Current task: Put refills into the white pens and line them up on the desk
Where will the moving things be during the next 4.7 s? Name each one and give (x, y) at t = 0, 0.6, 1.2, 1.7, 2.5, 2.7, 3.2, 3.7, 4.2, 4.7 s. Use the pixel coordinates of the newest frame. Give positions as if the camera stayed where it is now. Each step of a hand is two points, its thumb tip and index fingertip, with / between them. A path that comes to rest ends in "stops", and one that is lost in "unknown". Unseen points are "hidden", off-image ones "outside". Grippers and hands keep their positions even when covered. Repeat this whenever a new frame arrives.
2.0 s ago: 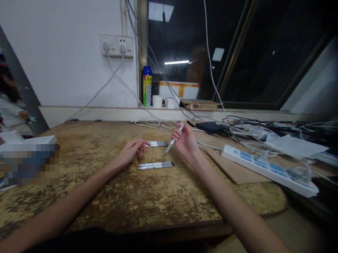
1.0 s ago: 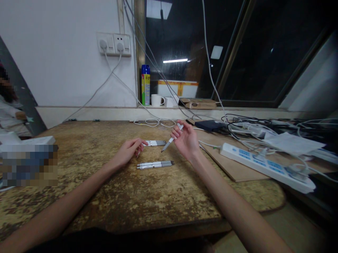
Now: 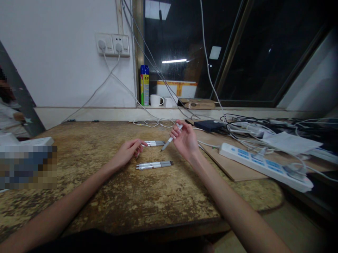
white pen with grey grip: (171, 139) (172, 139) (172, 137) (153, 143) (153, 158) (153, 160) (153, 161) stops
left hand: (143, 141)/(148, 147) (143, 141)/(148, 147) (143, 141)/(148, 146) (148, 145)/(150, 142) (147, 159)/(148, 159) (148, 160)/(149, 160) (148, 163)/(151, 163) (147, 171)/(152, 162) (150, 164)/(153, 162) (146, 147)/(147, 151)
right hand: (182, 122)/(180, 122) (182, 121)/(179, 123) (180, 121)/(180, 126) (154, 145)/(151, 142) (156, 151)/(155, 152) (159, 150)/(157, 152) (164, 145)/(162, 146) (164, 145)/(162, 147) (166, 146)/(163, 147) (167, 148)/(163, 147)

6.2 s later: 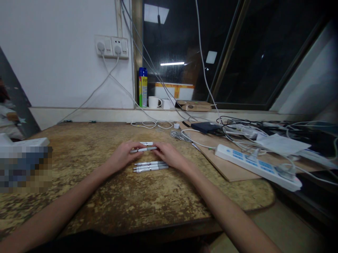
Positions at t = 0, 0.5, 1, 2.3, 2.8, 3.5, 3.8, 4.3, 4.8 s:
left hand: (143, 152)/(146, 149) (145, 150)/(145, 149) (144, 150)/(144, 156) (146, 151)/(144, 152) (145, 149)/(141, 158) (144, 147)/(144, 152) (144, 147)/(144, 153) (145, 148)/(145, 152) (145, 148)/(144, 155)
right hand: (154, 152)/(152, 151) (157, 151)/(154, 149) (158, 151)/(153, 150) (163, 150)/(156, 147) (161, 149)/(155, 148) (152, 147)/(152, 149) (151, 148)/(150, 147) stops

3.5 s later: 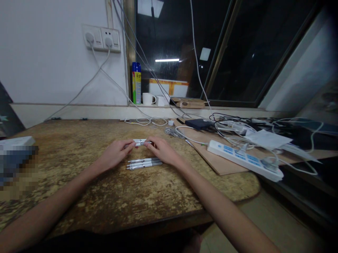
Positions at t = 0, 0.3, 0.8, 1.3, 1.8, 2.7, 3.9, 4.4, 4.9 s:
white pen with grey grip: (139, 144) (139, 145) (139, 146) (138, 147) (138, 146) (138, 145) (133, 142) (134, 142) (129, 138)
left hand: (136, 144)/(136, 150) (137, 145)/(136, 150) (137, 145)/(138, 150) (137, 146)/(137, 152) (137, 145)/(136, 155) (136, 144)/(135, 154) (134, 143)/(140, 142) (135, 143)/(141, 140) (131, 139)/(134, 137)
right hand: (145, 145)/(145, 147) (144, 145)/(143, 144) (143, 146)/(142, 149) (143, 147)/(142, 147) (143, 147)/(142, 144) (144, 146)/(143, 144) (154, 136)/(152, 137) (148, 138)/(148, 143) (157, 130)/(156, 136)

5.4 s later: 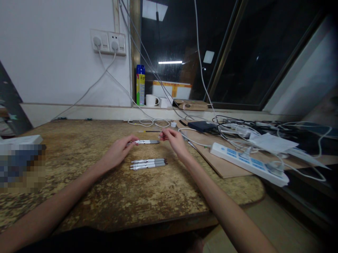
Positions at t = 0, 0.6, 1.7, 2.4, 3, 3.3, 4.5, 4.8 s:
pen refill with grey grip section: (154, 131) (154, 133) (151, 136) (150, 135) (153, 133) (153, 135) (151, 136) (150, 137)
right hand: (163, 128)/(161, 136) (163, 128)/(161, 139) (157, 135)/(157, 137) (157, 135)/(157, 138) (161, 130)/(159, 140) (163, 128)/(160, 142) (158, 136)/(158, 139) (157, 138)/(157, 138)

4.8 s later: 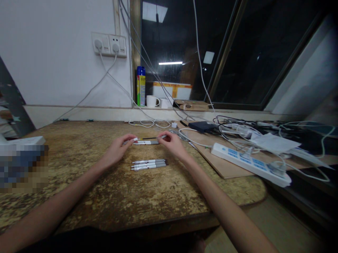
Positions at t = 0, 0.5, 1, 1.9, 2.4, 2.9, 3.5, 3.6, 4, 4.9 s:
white pen with grey grip: (132, 141) (135, 144) (136, 144) (134, 142) (137, 143) (141, 143) (142, 146) stops
left hand: (137, 140)/(139, 140) (141, 145)/(143, 142) (141, 145)/(144, 142) (140, 143)/(142, 140) (142, 143)/(144, 141) (143, 145)/(146, 143) (144, 148)/(147, 144) stops
right hand: (158, 139)/(158, 138) (154, 142)/(153, 141) (152, 143)/(151, 142) (159, 137)/(157, 135) (152, 141)/(153, 138) (149, 143)/(150, 141) (150, 141)/(148, 142) (150, 142)/(148, 142) (149, 145)/(147, 144) (149, 144)/(146, 146)

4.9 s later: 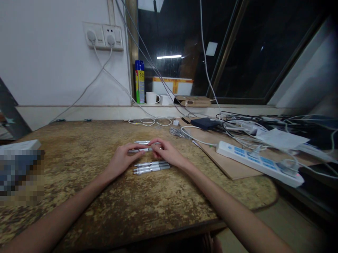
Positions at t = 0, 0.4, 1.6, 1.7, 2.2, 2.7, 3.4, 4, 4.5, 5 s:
white pen with grey grip: (143, 150) (142, 150) (144, 150) (143, 146) (141, 147) (163, 137) (166, 137) stops
left hand: (146, 152)/(148, 148) (145, 152)/(149, 148) (147, 151)/(149, 147) (146, 149)/(147, 146) (144, 144)/(145, 144) (136, 140)/(141, 145) (138, 142)/(142, 146) (138, 143)/(143, 147) stops
right hand: (151, 146)/(148, 147) (150, 145)/(148, 147) (153, 142)/(150, 143) (155, 140)/(152, 141) (140, 135)/(138, 137) (167, 117)/(165, 124) (175, 118)/(172, 125) (176, 118)/(172, 124) (178, 117)/(174, 123) (178, 119)/(175, 122)

